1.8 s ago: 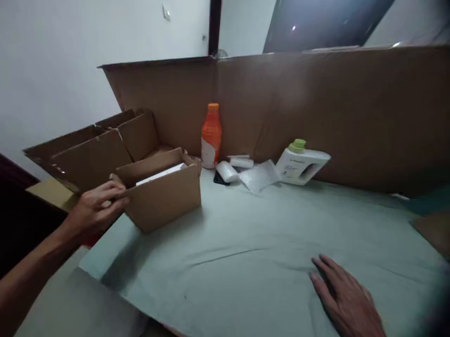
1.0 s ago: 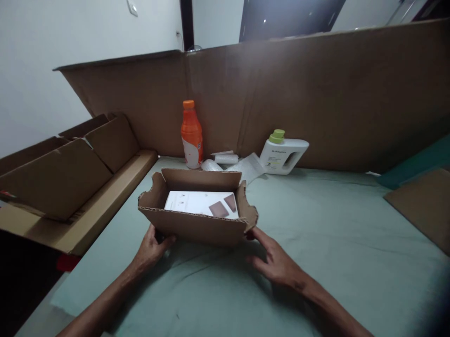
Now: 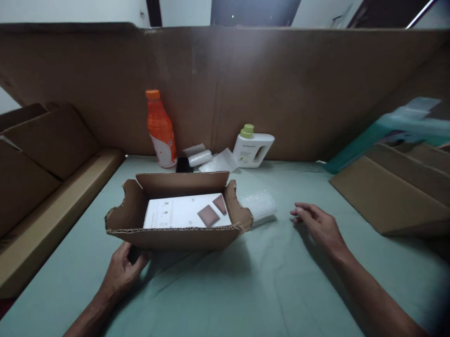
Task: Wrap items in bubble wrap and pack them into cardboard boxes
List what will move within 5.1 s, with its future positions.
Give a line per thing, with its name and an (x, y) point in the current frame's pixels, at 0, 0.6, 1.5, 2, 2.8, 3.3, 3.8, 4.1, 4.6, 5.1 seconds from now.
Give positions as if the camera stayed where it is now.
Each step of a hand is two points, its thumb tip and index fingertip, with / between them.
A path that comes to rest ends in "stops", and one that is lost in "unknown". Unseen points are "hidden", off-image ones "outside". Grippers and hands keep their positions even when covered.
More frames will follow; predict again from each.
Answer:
open cardboard box with white carton: (181, 217) (207, 187) (212, 185) stops
long bubble wrap strip: (259, 206) (259, 206) (247, 281) (214, 281) (231, 262) (219, 282) outside outside (210, 307) (209, 309)
short bubble wrap piece: hidden hidden (269, 273) (232, 261) (263, 264) (235, 272) (245, 316) (252, 265) (219, 241) (280, 248)
left hand: (149, 247)/(146, 241) (179, 208)/(176, 209) (219, 283)/(206, 233) (209, 267)/(203, 267) (193, 271)/(195, 271) (203, 294)/(208, 291) outside outside/(196, 288) (187, 305)/(188, 285) (188, 307)/(188, 293)
right hand: (292, 206)/(291, 206) (246, 207)/(242, 194) (274, 264)/(249, 254) (254, 289)/(249, 255) (271, 263)/(264, 254) (244, 298)/(241, 287) outside/(247, 319) (263, 268)/(258, 260) (234, 240)/(235, 229) (298, 225)/(305, 206)

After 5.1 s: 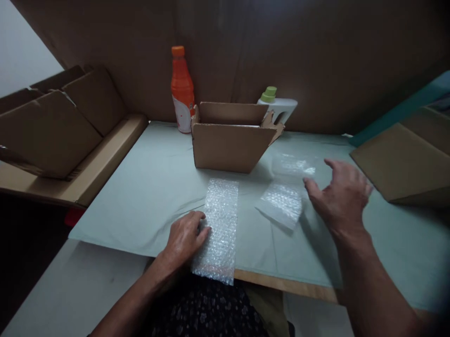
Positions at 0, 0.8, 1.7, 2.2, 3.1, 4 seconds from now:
long bubble wrap strip: (219, 230) (223, 221) (222, 214) (220, 215) (220, 217) (221, 202)
short bubble wrap piece: (285, 197) (296, 196) (229, 230) (223, 230) (222, 233) (224, 215)
left hand: (204, 226)/(204, 219) (220, 210)/(223, 197) (210, 213)/(213, 194) (200, 218)/(208, 203) (206, 218)/(213, 212) (211, 221)/(212, 199)
right hand: (306, 177)/(317, 162) (266, 216)/(261, 202) (222, 257)/(214, 257) (227, 262)/(218, 261) (229, 256)/(220, 253) (233, 232)/(227, 220)

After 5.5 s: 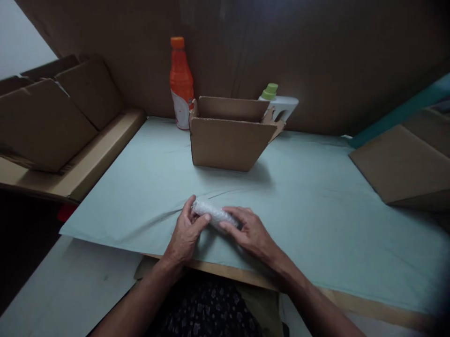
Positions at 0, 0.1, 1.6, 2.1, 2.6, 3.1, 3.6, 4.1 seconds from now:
open cardboard box with white carton: (230, 136) (230, 136) (238, 136) (227, 134) (233, 139) (234, 137) (229, 154) (245, 161)
long bubble wrap strip: (214, 215) (214, 218) (192, 82) (198, 96) (205, 110) (212, 126) stops
left hand: (208, 211)/(194, 196) (213, 212)/(196, 192) (201, 138)/(215, 127) (200, 138)/(199, 107) (203, 141)/(196, 122) (201, 143)/(193, 125) (196, 163)/(189, 151) (209, 175)/(202, 160)
right hand: (222, 220)/(218, 211) (221, 227)/(218, 210) (211, 107)/(214, 116) (198, 124)/(200, 122) (202, 126)/(202, 128) (282, 92)/(278, 96) (243, 175)/(248, 163) (268, 191)/(273, 180)

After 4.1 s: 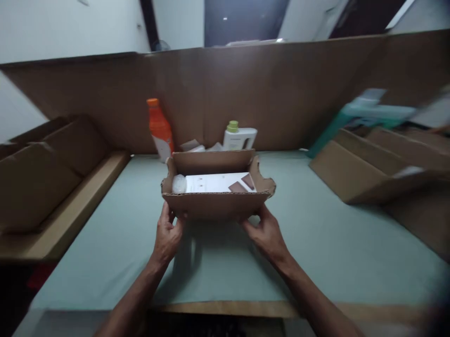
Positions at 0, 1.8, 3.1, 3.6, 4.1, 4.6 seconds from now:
open cardboard box with white carton: (214, 191) hidden hidden (395, 224) stops
open cardboard box with snack bag: (32, 185) (32, 185) (163, 228) (188, 214) (187, 177) (189, 176)
curled bubble wrap strip: (193, 147) (193, 147) (193, 147) (193, 147) (193, 147) (222, 143)
left hand: (185, 209)/(179, 195) (277, 323)/(281, 303) (114, 253)/(117, 251) (169, 243)/(165, 230) (173, 211)/(171, 199) (172, 210)/(172, 199)
right hand: (238, 214)/(241, 203) (262, 247)/(257, 235) (201, 245)/(200, 213) (222, 233)/(219, 219) (214, 161)/(212, 160) (226, 148)/(226, 146)

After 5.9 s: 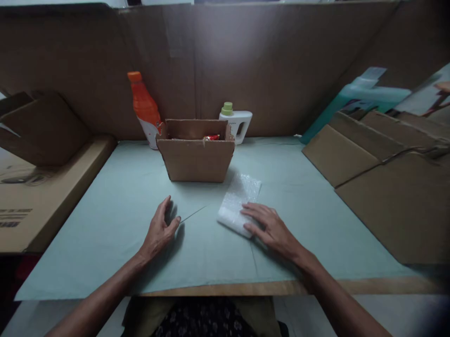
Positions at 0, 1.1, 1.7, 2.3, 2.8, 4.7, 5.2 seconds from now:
open cardboard box with snack bag: (197, 154) (197, 154) (197, 154) (197, 154) (197, 154) (214, 147) (218, 144)
curled bubble wrap strip: (238, 204) (231, 229) (231, 239) (235, 225) (232, 240) (213, 247) (213, 247)
left hand: (179, 216)/(171, 197) (207, 230)/(210, 211) (213, 260)/(218, 241) (220, 253)/(216, 221) (215, 271)/(218, 252) unknown
right hand: (247, 214)/(243, 205) (231, 255)/(227, 240) (239, 220)/(241, 219) (248, 204)/(248, 203) (248, 204)/(247, 203) (233, 163)/(236, 162) (233, 164)/(237, 161)

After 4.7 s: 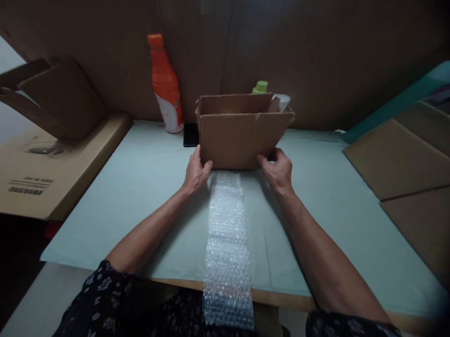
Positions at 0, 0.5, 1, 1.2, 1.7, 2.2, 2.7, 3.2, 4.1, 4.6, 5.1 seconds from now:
open cardboard box with snack bag: (239, 134) (245, 131) (231, 128) (228, 131) (228, 131) (228, 131) (228, 131) (228, 131) (228, 131) (234, 127) (233, 126)
curled bubble wrap strip: (228, 248) (228, 248) (228, 248) (228, 248) (226, 244) (228, 221) (224, 231) (224, 230) (216, 240) (242, 221) (281, 105)
right hand: (258, 155)/(262, 154) (258, 155)/(263, 153) (247, 152)/(252, 147) (254, 185)/(254, 171) (249, 297)/(227, 284) (251, 254)/(255, 235) (243, 260)/(233, 248) (234, 257)/(226, 244) (226, 249)/(222, 225) (247, 226)/(244, 222) (290, 117)/(290, 102)

